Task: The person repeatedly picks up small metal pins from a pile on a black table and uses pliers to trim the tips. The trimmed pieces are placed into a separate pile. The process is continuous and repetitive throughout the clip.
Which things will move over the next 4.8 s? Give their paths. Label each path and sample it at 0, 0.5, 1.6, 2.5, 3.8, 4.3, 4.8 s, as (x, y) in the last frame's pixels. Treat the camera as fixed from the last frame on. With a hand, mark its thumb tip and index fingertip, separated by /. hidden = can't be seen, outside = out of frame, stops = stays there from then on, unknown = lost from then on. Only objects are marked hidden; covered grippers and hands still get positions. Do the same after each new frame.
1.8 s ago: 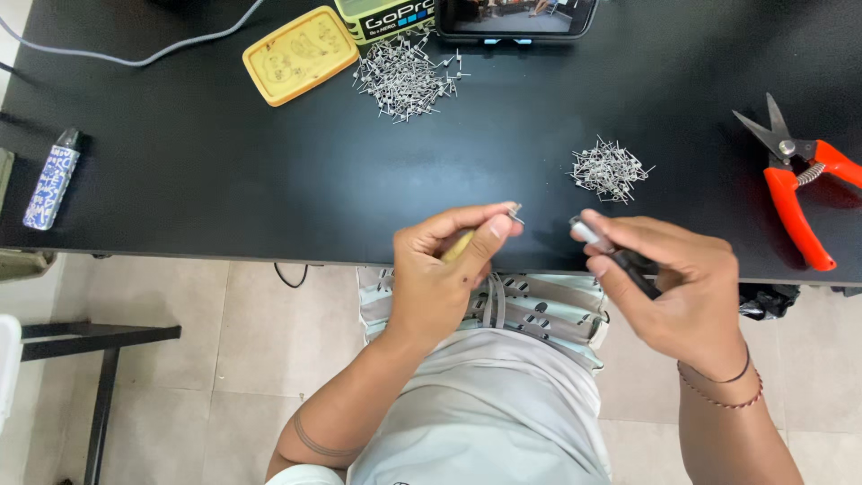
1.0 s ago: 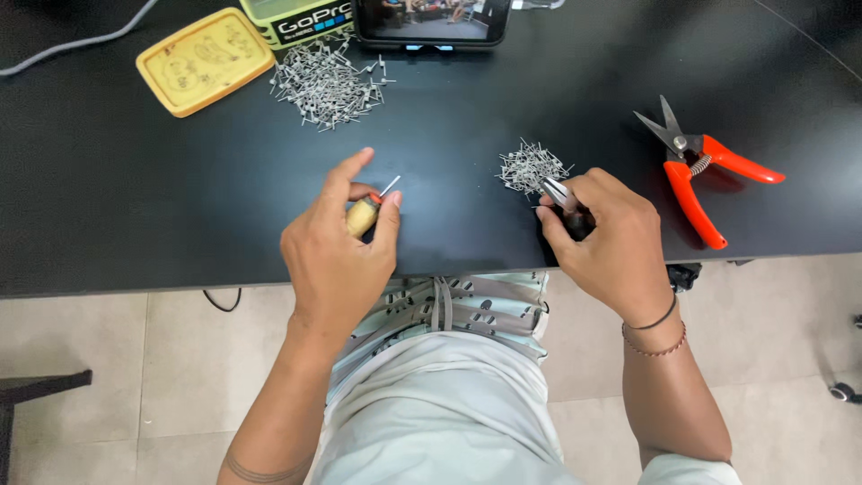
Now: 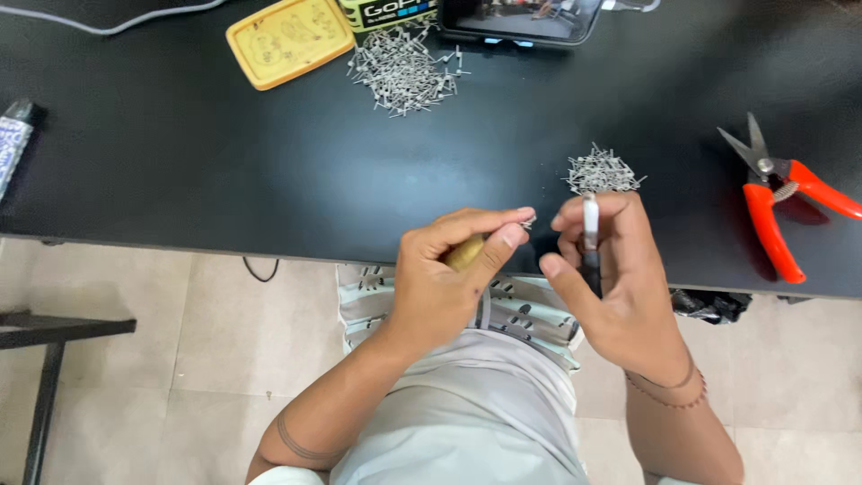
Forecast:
wooden-handled awl: (470, 251) (450, 246) (447, 241) (458, 234) (478, 236) (472, 244) (466, 251)
black-handled pliers: (591, 249) (557, 260) (568, 258) (553, 249) (570, 256) stops
small metal pin: (528, 222) (504, 221) (500, 217) (501, 199) (517, 211) (521, 217) (517, 226)
left hand: (518, 232)/(529, 216) (498, 230)/(499, 219) (485, 218)/(501, 208) (488, 210)/(495, 192) (503, 222)/(511, 208) (496, 222)/(514, 219) (501, 238)/(512, 225)
right hand: (548, 255)/(570, 225) (532, 261)/(530, 221) (543, 262)/(544, 220) (533, 255)/(527, 216) (547, 261)/(538, 226) (550, 265)/(541, 230) (546, 263)/(537, 233)

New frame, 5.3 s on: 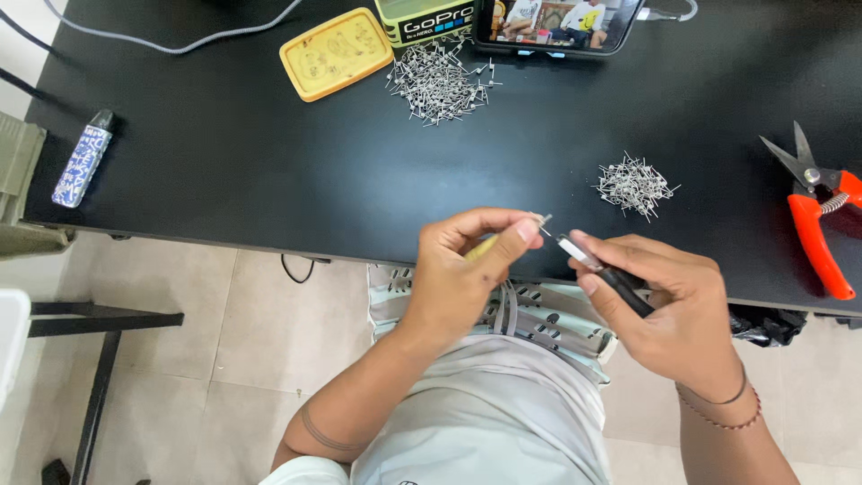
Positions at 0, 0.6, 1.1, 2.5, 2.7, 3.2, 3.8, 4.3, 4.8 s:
wooden-handled awl: (486, 247) (449, 201) (480, 229) (487, 252) (486, 249) (487, 247) (483, 237) (487, 243) (501, 232)
black-handled pliers: (602, 271) (694, 230) (708, 218) (593, 266) (593, 267) (598, 266) (594, 264) (589, 259) (596, 262)
small metal pin: hidden hidden (671, 209) (546, 226) (546, 228) (546, 228) (528, 204) (538, 215) (542, 209)
left hand: (528, 226)/(538, 224) (476, 185)/(460, 141) (517, 218)/(515, 185) (537, 234)/(538, 224) (534, 230)/(540, 242) (533, 233)/(534, 235) (525, 230)/(532, 208) (533, 229)/(538, 209) (530, 216)/(524, 198)
right hand: (580, 276)/(573, 237) (668, 219)/(698, 253) (681, 214)/(683, 229) (571, 267)/(573, 225) (569, 268)/(570, 226) (575, 273)/(578, 224) (568, 263)/(571, 221) (564, 264)/(565, 222) (575, 269)/(571, 227)

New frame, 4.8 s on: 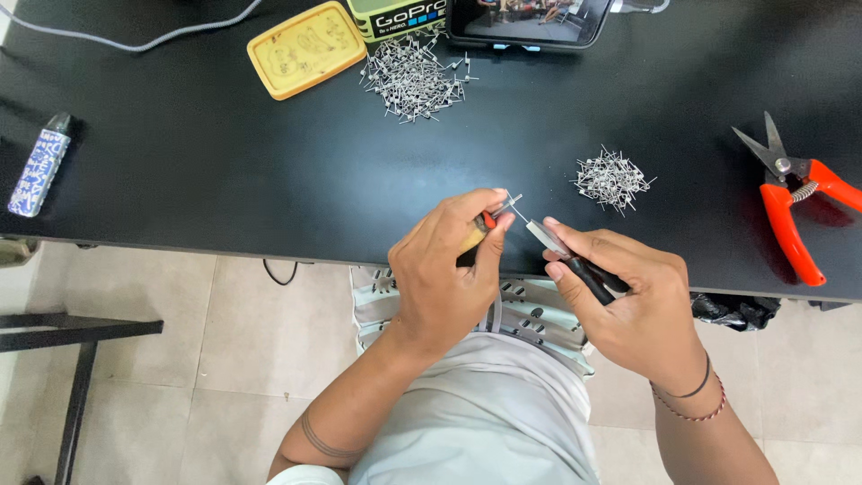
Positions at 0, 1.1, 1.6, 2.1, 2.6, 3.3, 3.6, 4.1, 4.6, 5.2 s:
wooden-handled awl: (475, 232) (483, 278) (483, 249) (488, 261) (485, 253) (425, 190) (437, 206) (477, 254) (497, 262) (452, 248)
black-handled pliers: (571, 259) (583, 270) (583, 262) (587, 267) (587, 263) (688, 216) (657, 217) (671, 222) (629, 248) (564, 259)
small metal pin: (516, 207) (532, 237) (532, 222) (535, 230) (536, 227) hidden hidden hidden hidden hidden
small metal pin: hidden hidden hidden hidden hidden hidden hidden (618, 210) (555, 242) (509, 218)
left hand: (504, 214)/(497, 197) (506, 240)/(527, 237) (525, 238)/(526, 215) (537, 253)/(530, 218) (531, 241)/(532, 220) (454, 174)/(399, 91) (467, 192)/(438, 134) (517, 243)/(529, 203) (554, 255)/(557, 229) (499, 228)/(503, 217)
right hand: (551, 267)/(546, 224) (558, 271)/(554, 236) (558, 265)/(553, 229) (564, 268)/(560, 232) (565, 264)/(559, 227) (675, 227)/(676, 234) (632, 216)/(649, 226) (635, 205)/(627, 215) (555, 250)/(571, 243) (536, 262)/(537, 218)

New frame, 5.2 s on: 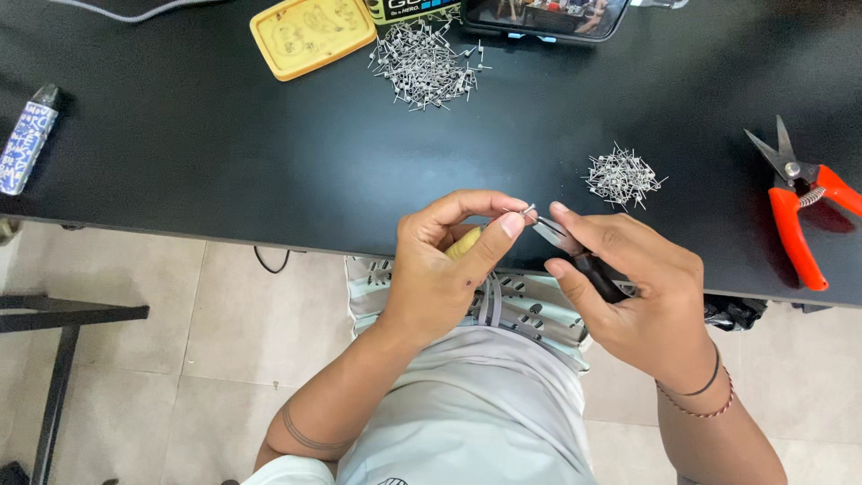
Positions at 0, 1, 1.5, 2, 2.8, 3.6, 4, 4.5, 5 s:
wooden-handled awl: (466, 241) (473, 233) (476, 236) (491, 230) (487, 225) (488, 240) stops
small metal pin: (527, 213) (530, 210) (525, 200) (533, 202) (531, 202) (545, 215) (541, 228) (544, 222) (548, 220)
left hand: (517, 222)/(520, 212) (519, 211)/(523, 190) (523, 228)/(526, 201) (522, 210)/(529, 191) (523, 215)/(516, 190) (520, 215)/(540, 214) (524, 241)/(536, 227) (534, 239)/(538, 218) (539, 228)/(543, 213)
right hand: (552, 259)/(555, 213) (558, 264)/(560, 222) (552, 252)/(556, 211) (561, 260)/(560, 220) (562, 260)/(558, 218) (569, 266)/(564, 227) (568, 269)/(564, 235) (570, 268)/(567, 232) (572, 264)/(567, 228)

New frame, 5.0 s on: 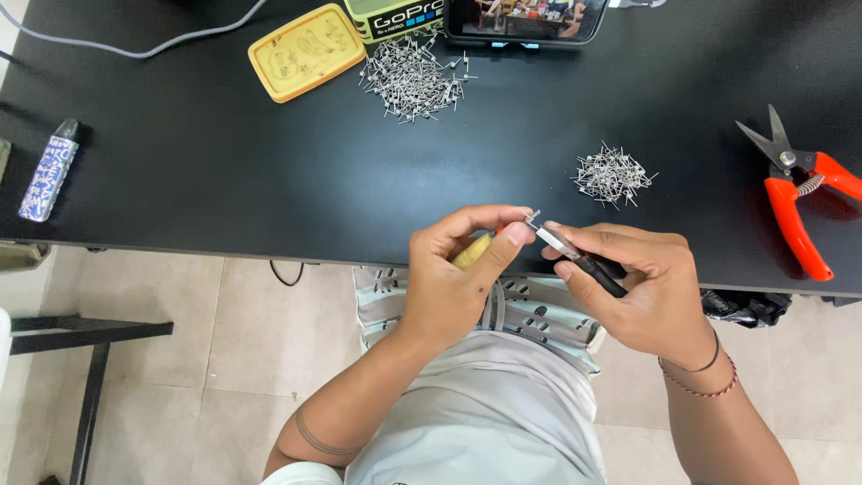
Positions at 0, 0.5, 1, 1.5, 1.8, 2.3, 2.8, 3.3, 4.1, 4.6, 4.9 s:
wooden-handled awl: (477, 249) (468, 243) (472, 247) (429, 200) (433, 203) (520, 275) (497, 264) (460, 249) (463, 243) stops
black-handled pliers: (580, 259) (595, 258) (581, 259) (696, 206) (668, 202) (660, 237) (607, 246) (569, 260) (583, 260) (568, 255) (568, 254)
small metal pin: hidden hidden hidden hidden hidden (599, 248) (556, 251) (520, 221) (517, 220) (506, 202) (515, 209)
left hand: (520, 231)/(525, 216) (510, 218)/(520, 211) (514, 226)/(521, 216) (455, 182)/(418, 116) (459, 186)/(443, 147) (569, 272)/(587, 240) (548, 255)/(555, 245) (505, 228)/(510, 221) (508, 223)/(501, 201) (505, 230)/(507, 206) (514, 234)/(514, 210)
right hand: (558, 265)/(551, 229) (569, 263)/(564, 223) (555, 267)/(558, 224) (674, 200)/(696, 233) (647, 199)/(666, 220) (611, 246)/(601, 254) (568, 264)/(568, 243) (544, 264)/(544, 220) (560, 264)/(559, 220) (545, 258)/(544, 217) (542, 255)/(546, 215)

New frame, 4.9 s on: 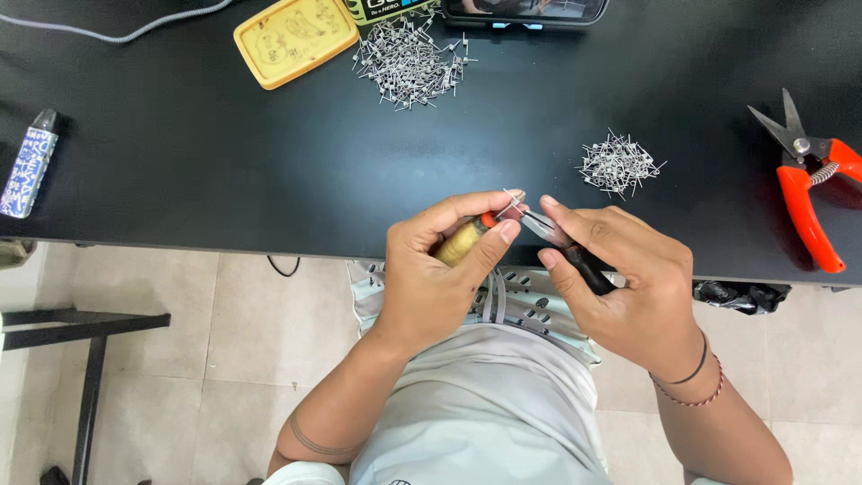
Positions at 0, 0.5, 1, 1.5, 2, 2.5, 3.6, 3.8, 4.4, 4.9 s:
wooden-handled awl: (465, 238) (475, 226) (483, 218) (487, 222) (476, 237) (486, 249) (480, 242) (478, 238) (433, 195) (434, 200)
black-handled pliers: (570, 248) (574, 242) (577, 245) (581, 246) (585, 252) (584, 254) (589, 251) (592, 259) (678, 217) (662, 219)
small metal pin: (515, 201) (522, 192) (523, 194) (526, 196) (528, 208) (531, 217) (539, 213) (538, 215) hidden hidden
left hand: (513, 227)/(513, 202) (511, 204)/(516, 178) (509, 200)/(514, 184) (513, 205)/(518, 188) (526, 227)/(511, 186) (508, 230)/(527, 218) (525, 220)/(534, 208) (525, 215)/(532, 213) (459, 177)/(425, 101) (459, 180)/(454, 161)
right hand: (542, 249)/(547, 207) (552, 249)/(550, 206) (557, 250)/(557, 209) (559, 251)/(558, 208) (561, 256)/(558, 214) (558, 257)/(556, 219) (564, 256)/(562, 217) (566, 266)/(567, 218) (663, 213)/(675, 232) (651, 220)/(637, 226)

